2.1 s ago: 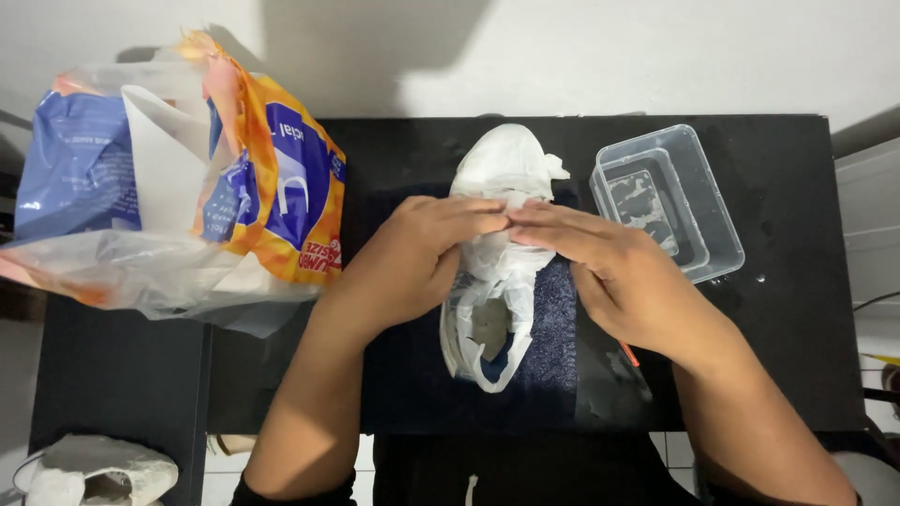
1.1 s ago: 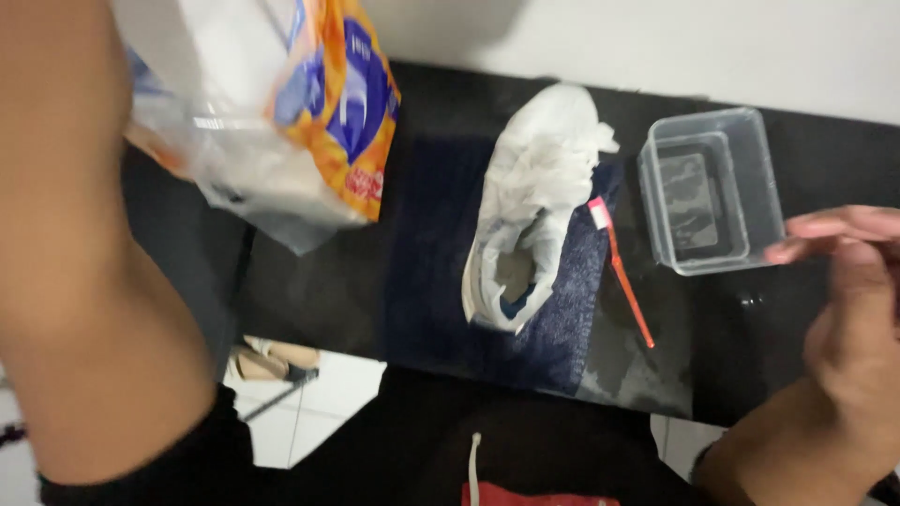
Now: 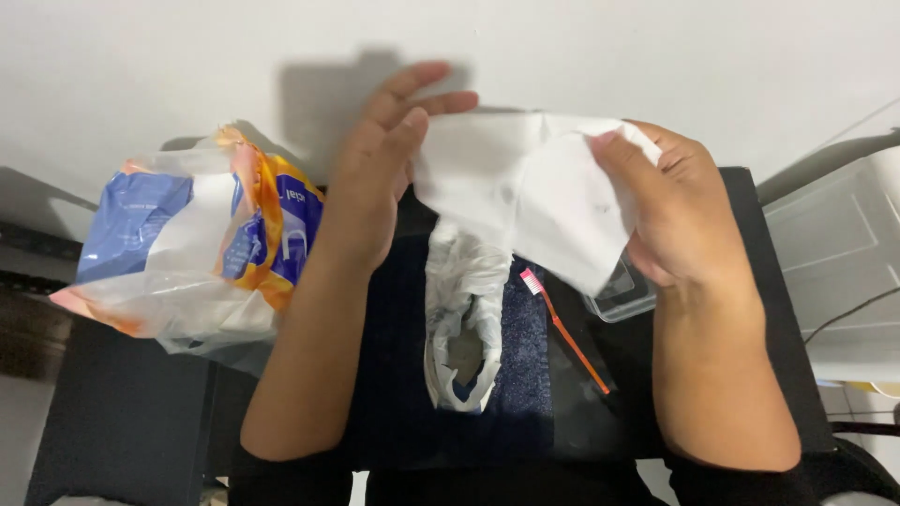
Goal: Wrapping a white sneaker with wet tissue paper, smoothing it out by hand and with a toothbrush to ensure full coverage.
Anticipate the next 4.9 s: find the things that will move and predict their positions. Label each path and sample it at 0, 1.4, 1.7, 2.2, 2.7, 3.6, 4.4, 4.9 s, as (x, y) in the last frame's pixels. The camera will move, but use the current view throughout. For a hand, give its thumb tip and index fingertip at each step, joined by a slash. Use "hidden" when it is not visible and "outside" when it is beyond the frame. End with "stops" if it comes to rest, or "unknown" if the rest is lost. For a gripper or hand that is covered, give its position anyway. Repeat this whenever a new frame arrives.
white tissue sheet: (527, 183) (487, 163) (507, 185) (567, 208) (556, 261) (617, 249) (645, 229) (714, 222)
left hand: (422, 137)/(456, 86) (447, 158)/(394, 69) (446, 158)/(442, 152) (497, 180)/(487, 182) (500, 181)/(481, 157) (472, 159)/(451, 141) (468, 155)/(448, 138) (520, 293)/(501, 275)
right hand: (595, 136)/(589, 177) (580, 156)/(583, 126) (588, 162)/(594, 153) (627, 156)/(625, 152) (597, 232)/(592, 235) (646, 208)/(657, 220) (685, 193)/(679, 190) (781, 174)/(770, 150)

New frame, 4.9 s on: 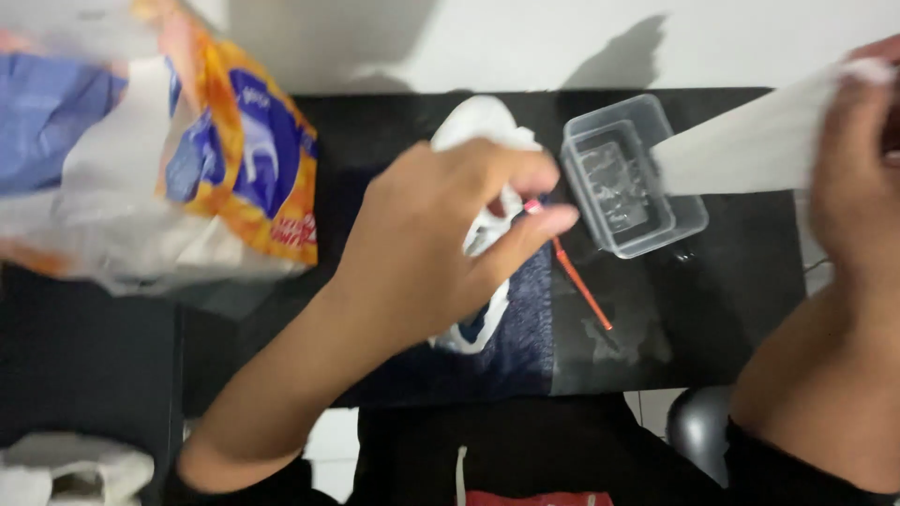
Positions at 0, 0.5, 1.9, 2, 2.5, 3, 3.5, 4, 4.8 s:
white tissue sheet: (752, 145) (704, 246) (465, 338) (466, 338) (462, 338) (464, 340) (470, 348) hidden hidden
left hand: (562, 220)/(540, 196) (514, 384)/(464, 310) (395, 322)/(409, 319) (399, 314)/(413, 311) (406, 303)/(400, 281) (412, 305)/(420, 286) (420, 316)/(414, 255) (411, 319)/(396, 256) (455, 333)/(419, 288)
right hand: (859, 83)/(848, 53) (811, 242)/(789, 259) (529, 294)/(521, 287) (522, 287)/(515, 278) (507, 293)/(513, 266) (511, 299)/(504, 284) (523, 321)/(501, 260) (518, 319)/(518, 257) (465, 333)/(507, 256)

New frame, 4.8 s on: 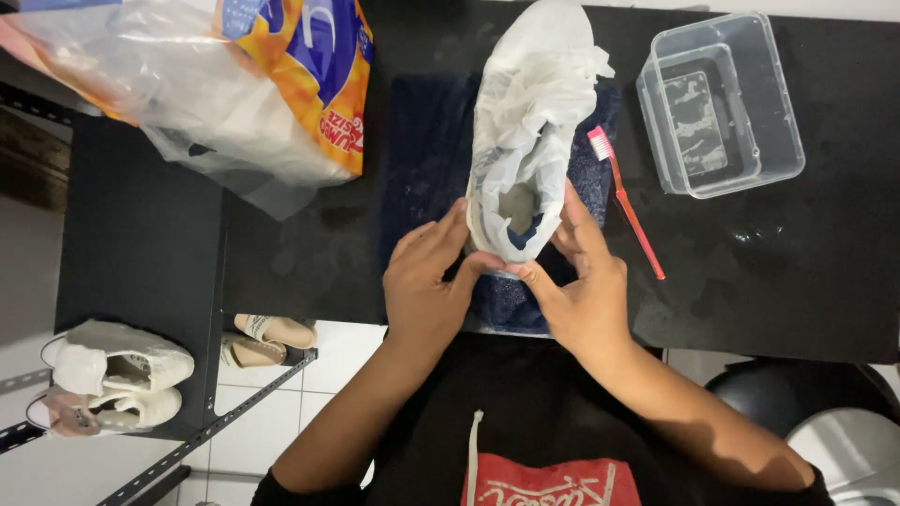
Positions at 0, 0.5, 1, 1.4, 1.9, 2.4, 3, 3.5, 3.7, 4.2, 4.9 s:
white sneaker: (532, 134) (532, 134) (532, 134) (527, 136) (537, 144) (541, 144) (581, 155) (589, 146) (580, 150) (518, 162) (529, 167)
left hand: (500, 259)/(467, 206) (520, 260)/(523, 241) (445, 214)/(445, 145) (439, 183)/(465, 129) (401, 168)/(448, 125) (480, 201)/(475, 142) (476, 212)/(454, 159) (556, 231)/(529, 156) (542, 236)/(510, 159) (460, 210)/(443, 147) (475, 146)/(471, 101)
right hand: (510, 261)/(569, 179) (524, 263)/(526, 242) (610, 217)/(621, 169) (577, 193)/(573, 145) (577, 193)/(584, 153) (597, 200)/(580, 169) (648, 177)/(598, 162) (639, 186)/(600, 170) (633, 195)/(600, 176) (585, 220)/(580, 176) (592, 128)/(573, 87)

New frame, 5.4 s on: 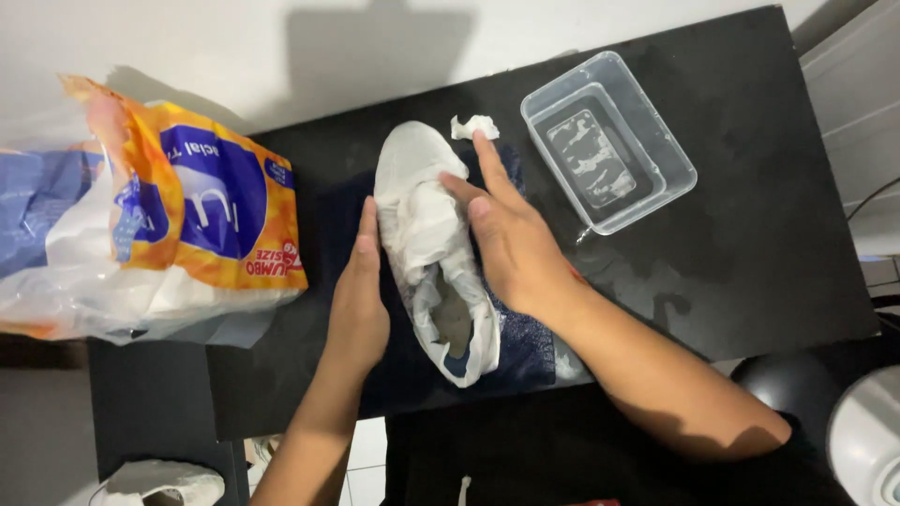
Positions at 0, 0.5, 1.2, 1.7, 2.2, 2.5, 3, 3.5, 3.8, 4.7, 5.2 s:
left hand: (357, 246)/(366, 203) (375, 239)/(371, 195) (425, 161)/(432, 148) (435, 169)/(437, 161) (438, 166)/(449, 172) (433, 161)/(445, 161) (424, 154)/(430, 145) (406, 120)/(400, 131) (418, 117)/(409, 125) (405, 125)/(404, 137) (429, 195)/(404, 124)
right hand: (482, 205)/(452, 166) (497, 190)/(460, 174) (470, 176)/(458, 168) (467, 169)/(469, 171) (483, 161)/(468, 168) (493, 164)/(459, 171) (490, 163)/(464, 147) (476, 156)/(466, 142) (490, 98)/(463, 87) (456, 82)/(414, 112) (431, 174)/(419, 142)

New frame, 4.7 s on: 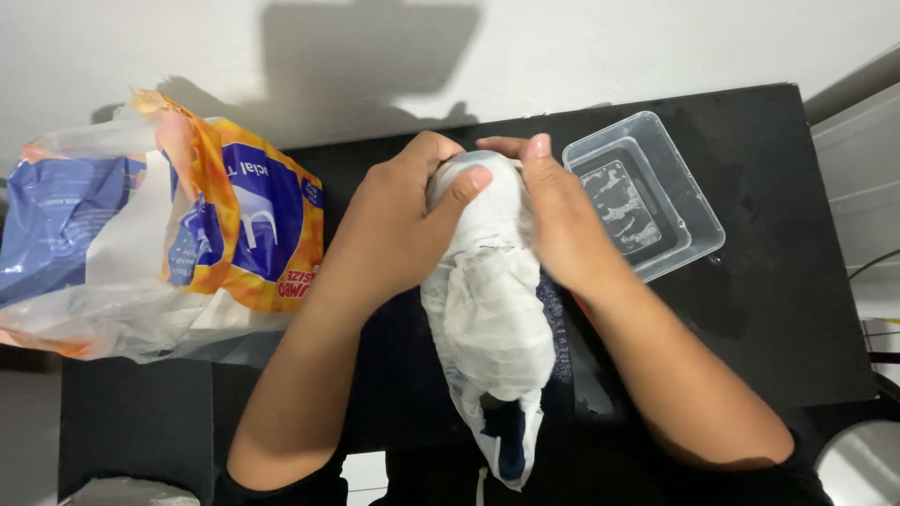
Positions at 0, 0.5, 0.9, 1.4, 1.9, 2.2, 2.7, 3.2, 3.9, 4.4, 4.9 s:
white sneaker: (487, 306) (485, 301) (467, 288) (469, 296) stops
white tissue sheet: (134, 239) (134, 239) (134, 239) (134, 239) (134, 239) (134, 239) (134, 239) (142, 212) (205, 301) (526, 255) (506, 212)
left hand: (478, 172)/(467, 180) (487, 238)/(461, 165) (453, 182)/(428, 161) (441, 160)/(418, 162) (445, 172)/(428, 171) (449, 172)/(436, 173) (343, 215)/(277, 174) (131, 236)/(103, 263) outside/(26, 249) (456, 231)/(460, 175) (436, 199)/(403, 139)
right hand: (536, 139)/(473, 155) (490, 219)/(477, 185) (511, 190)/(507, 162) (517, 209)/(526, 159) (511, 210)/(515, 166) (512, 212)/(510, 169) (525, 202)/(514, 166) (540, 197)/(532, 176) (580, 295)/(585, 174) (612, 205)/(578, 198) (586, 183)/(559, 161)

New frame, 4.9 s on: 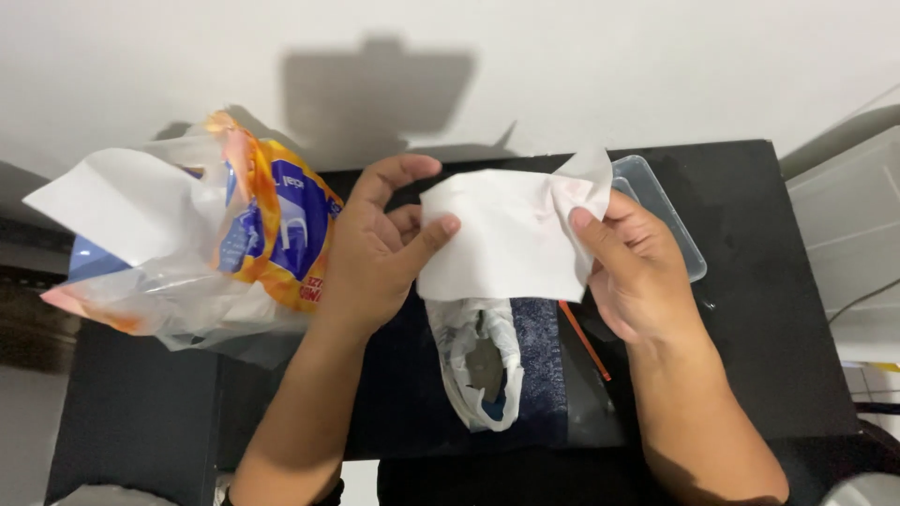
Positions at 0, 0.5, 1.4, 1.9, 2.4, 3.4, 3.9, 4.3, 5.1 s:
white tissue sheet: (509, 235) (518, 215) (569, 261) (569, 263) (599, 245) (596, 240) (629, 237) (637, 235) (720, 205)
left hand: (450, 218)/(425, 168) (450, 226)/(424, 200) (407, 206)/(396, 196) (428, 208)/(423, 198) (558, 273)/(538, 244) (479, 248)/(468, 247) (406, 341)/(396, 332) (393, 330)/(386, 322) (410, 320)/(405, 321)
right hand: (578, 213)/(556, 194) (599, 209)/(621, 165) (609, 215)/(614, 217) (594, 221)/(604, 229) (636, 197)/(647, 202) (674, 231)/(653, 212) (672, 203)/(673, 208) (688, 198)/(680, 206) (803, 169)/(786, 151)

